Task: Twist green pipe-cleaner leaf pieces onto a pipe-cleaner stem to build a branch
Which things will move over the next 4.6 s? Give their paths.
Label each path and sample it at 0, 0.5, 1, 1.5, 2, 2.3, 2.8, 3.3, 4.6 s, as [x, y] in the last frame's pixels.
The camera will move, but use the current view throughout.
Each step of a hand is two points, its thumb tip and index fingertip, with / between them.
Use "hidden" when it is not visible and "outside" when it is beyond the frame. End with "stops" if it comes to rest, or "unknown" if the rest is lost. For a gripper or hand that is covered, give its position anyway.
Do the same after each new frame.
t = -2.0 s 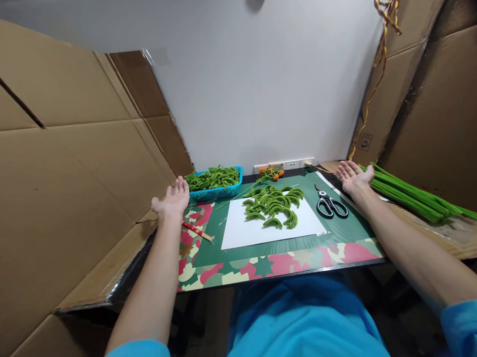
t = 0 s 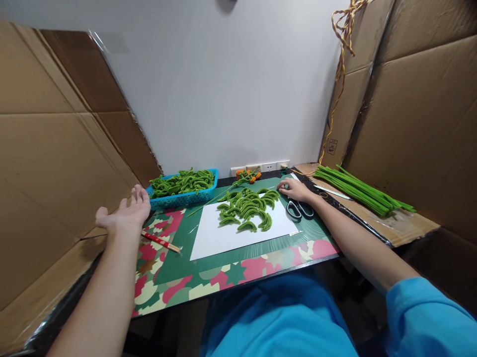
left hand: [104, 210]/[123, 191] [104, 203]/[125, 188] [119, 205]/[140, 188] [111, 219]/[125, 204] unknown
right hand: [281, 189]/[278, 190] [281, 189]/[277, 190] [281, 191]/[278, 193] [282, 196]/[280, 198] [297, 183]/[295, 181] [323, 177]/[322, 172] [334, 173]/[335, 161] [324, 174]/[321, 163] [280, 176]/[269, 172]

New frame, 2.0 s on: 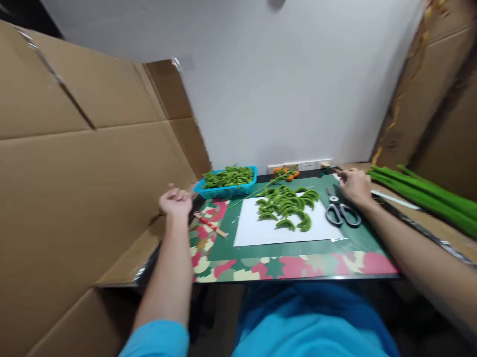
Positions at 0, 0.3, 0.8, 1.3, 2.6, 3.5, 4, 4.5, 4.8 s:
green pipe cleaner: hidden hidden hidden hidden [356, 170] [290, 168] [305, 152] [305, 161] [306, 162]
right hand: [342, 179]/[340, 177] [379, 174]/[379, 168] [397, 169]/[400, 155] [381, 170]/[378, 157] [323, 169]/[310, 165] [314, 164]/[312, 175] [316, 158]/[309, 163] [301, 170]/[284, 189] [301, 169]/[285, 193]

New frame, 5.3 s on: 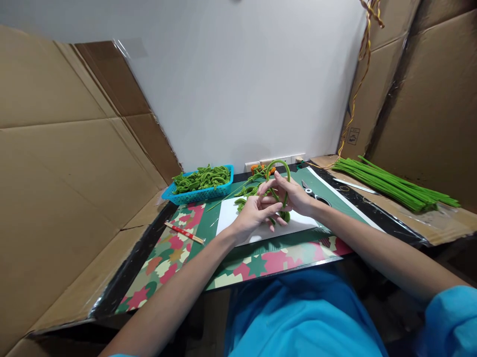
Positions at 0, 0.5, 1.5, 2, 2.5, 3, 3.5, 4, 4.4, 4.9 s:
black-and-white scissors: [312, 195] [312, 195] [312, 195] [312, 195] [312, 195] [312, 195] [312, 195] [312, 195] [313, 200] [306, 180]
green pipe cleaner: [279, 167] [278, 169] [283, 196] [280, 196] [275, 202] [276, 206] [266, 190] [256, 182] stops
left hand: [286, 206]/[286, 208] [287, 208]/[288, 212] [288, 222]/[284, 224] [282, 224]/[280, 224] [272, 232]/[271, 232] [276, 242]/[275, 246] [279, 219]/[280, 226] [279, 204]/[276, 206] stops
right hand: [274, 170]/[263, 194] [266, 180]/[264, 195] [282, 165]/[269, 179] [280, 167]/[262, 173] [279, 176]/[258, 171] [284, 193]/[259, 178] [283, 197]/[261, 176] [299, 193]/[315, 195] [305, 191]/[311, 192] [305, 175]/[308, 176]

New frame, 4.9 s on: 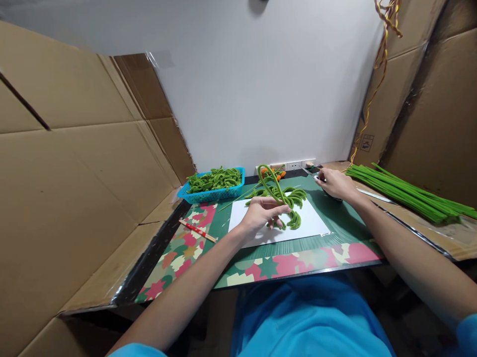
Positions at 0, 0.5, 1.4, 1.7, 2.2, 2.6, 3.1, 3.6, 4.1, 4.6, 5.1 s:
black-and-white scissors: [322, 182] [329, 170] [329, 164] [324, 163] [306, 175] [305, 176] [303, 177] [311, 172] stops
green pipe cleaner: [272, 183] [271, 183] [278, 182] [279, 181] [281, 181] [284, 189] [285, 189] [281, 180] [280, 183] [282, 183] [285, 185]
left hand: [294, 209]/[289, 210] [293, 206]/[288, 208] [293, 209]/[289, 208] [293, 208]/[289, 211] [289, 207]/[291, 203] [293, 212]/[296, 207] [295, 215]/[297, 209] [288, 204]/[289, 197] [288, 204]/[288, 197] [289, 206]/[292, 197] [291, 213]/[295, 202]
right hand: [317, 179]/[319, 180] [329, 162]/[331, 162] [317, 166]/[325, 153] [308, 172]/[318, 150] [299, 183]/[293, 165] [298, 184]/[292, 169] [294, 187]/[291, 173] [295, 184]/[292, 171] [298, 183]/[293, 171] [300, 183]/[295, 172] [304, 183]/[297, 176]

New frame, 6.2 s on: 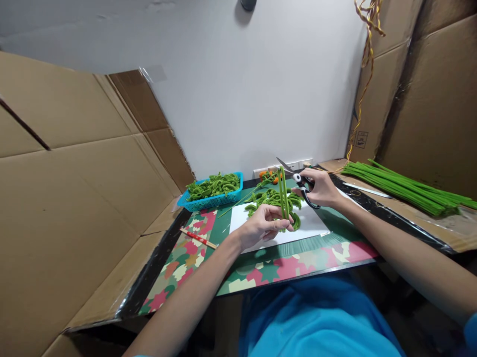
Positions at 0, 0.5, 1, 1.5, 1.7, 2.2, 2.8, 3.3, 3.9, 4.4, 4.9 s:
green pipe cleaner: [283, 193] [283, 194] [274, 189] [269, 184] [272, 185] [281, 192] [284, 194] [283, 195] [273, 189] [274, 191] [279, 192]
left hand: [291, 223]/[291, 224] [293, 223]/[293, 223] [286, 216]/[287, 216] [278, 210]/[280, 210] [279, 212]/[282, 211] [285, 219]/[288, 219] [293, 225]/[292, 226] [295, 219]/[295, 222] [286, 214]/[287, 217] [288, 218]/[288, 221] [288, 220]/[289, 224]
right hand: [294, 189]/[298, 185] [293, 191]/[294, 186] [293, 192]/[290, 188] [293, 189]/[291, 185] [292, 192]/[285, 183] [292, 190]/[287, 180] [292, 185]/[289, 180] [293, 188]/[289, 182] [293, 191]/[290, 178] stops

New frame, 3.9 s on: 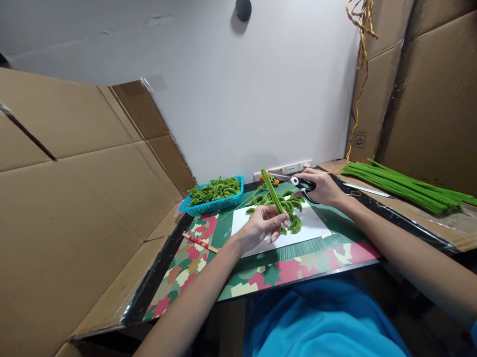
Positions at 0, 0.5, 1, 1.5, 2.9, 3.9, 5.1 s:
black-and-white scissors: [297, 181] [298, 184] [298, 181] [298, 181] [285, 192] [281, 197] [284, 201]
green pipe cleaner: [273, 192] [273, 194] [279, 195] [280, 201] [262, 213] stops
left hand: [287, 217]/[288, 220] [288, 220]/[289, 223] [288, 223]/[289, 226] [282, 217]/[294, 233] [268, 193]/[264, 189] [272, 196]/[269, 196] [276, 202]/[275, 204]
right hand: [293, 193]/[290, 180] [294, 195]/[290, 180] [294, 193]/[290, 179] [296, 188]/[292, 182] [298, 198]/[284, 185] [295, 201]/[283, 192] [294, 201]/[288, 194]

